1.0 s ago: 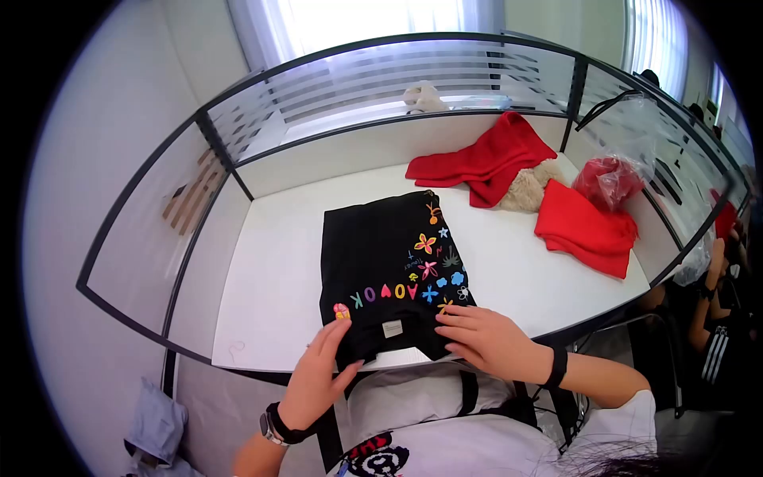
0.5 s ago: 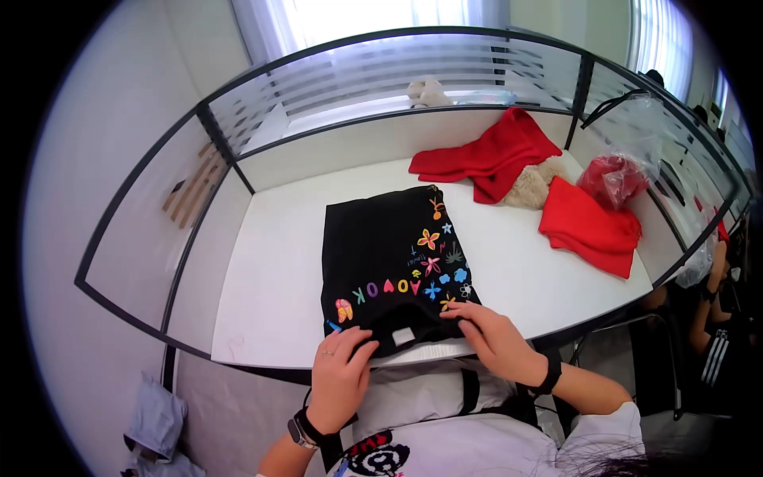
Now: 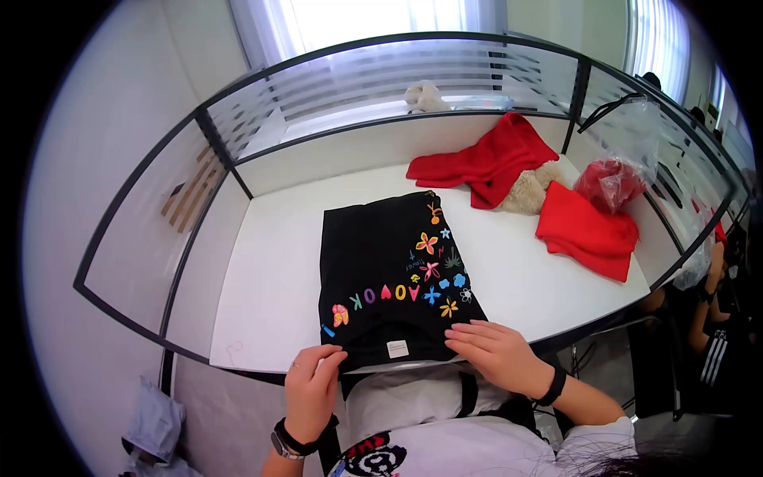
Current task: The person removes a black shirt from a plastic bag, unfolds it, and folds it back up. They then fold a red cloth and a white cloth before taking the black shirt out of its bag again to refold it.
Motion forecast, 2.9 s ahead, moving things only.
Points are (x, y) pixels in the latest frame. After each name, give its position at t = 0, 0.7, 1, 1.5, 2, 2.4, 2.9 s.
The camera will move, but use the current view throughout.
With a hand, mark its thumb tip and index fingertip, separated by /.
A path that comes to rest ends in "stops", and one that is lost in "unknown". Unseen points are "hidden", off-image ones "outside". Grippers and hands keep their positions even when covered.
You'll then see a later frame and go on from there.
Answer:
black shirt with colorful print: (393, 278) (397, 282) (397, 286) (398, 313) (424, 371) (432, 331) (431, 382)
left hand: (335, 368)/(341, 352) (304, 284)/(315, 282) (344, 282)/(352, 287) (327, 312)/(331, 297) (344, 362)/(349, 308) (358, 330)/(355, 300) (346, 385)/(355, 365)
right hand: (467, 354)/(452, 339) (473, 248)/(467, 249) (436, 254)/(433, 269) (479, 285)/(486, 266) (509, 352)/(513, 284) (506, 302)/(511, 269) (524, 368)/(529, 327)

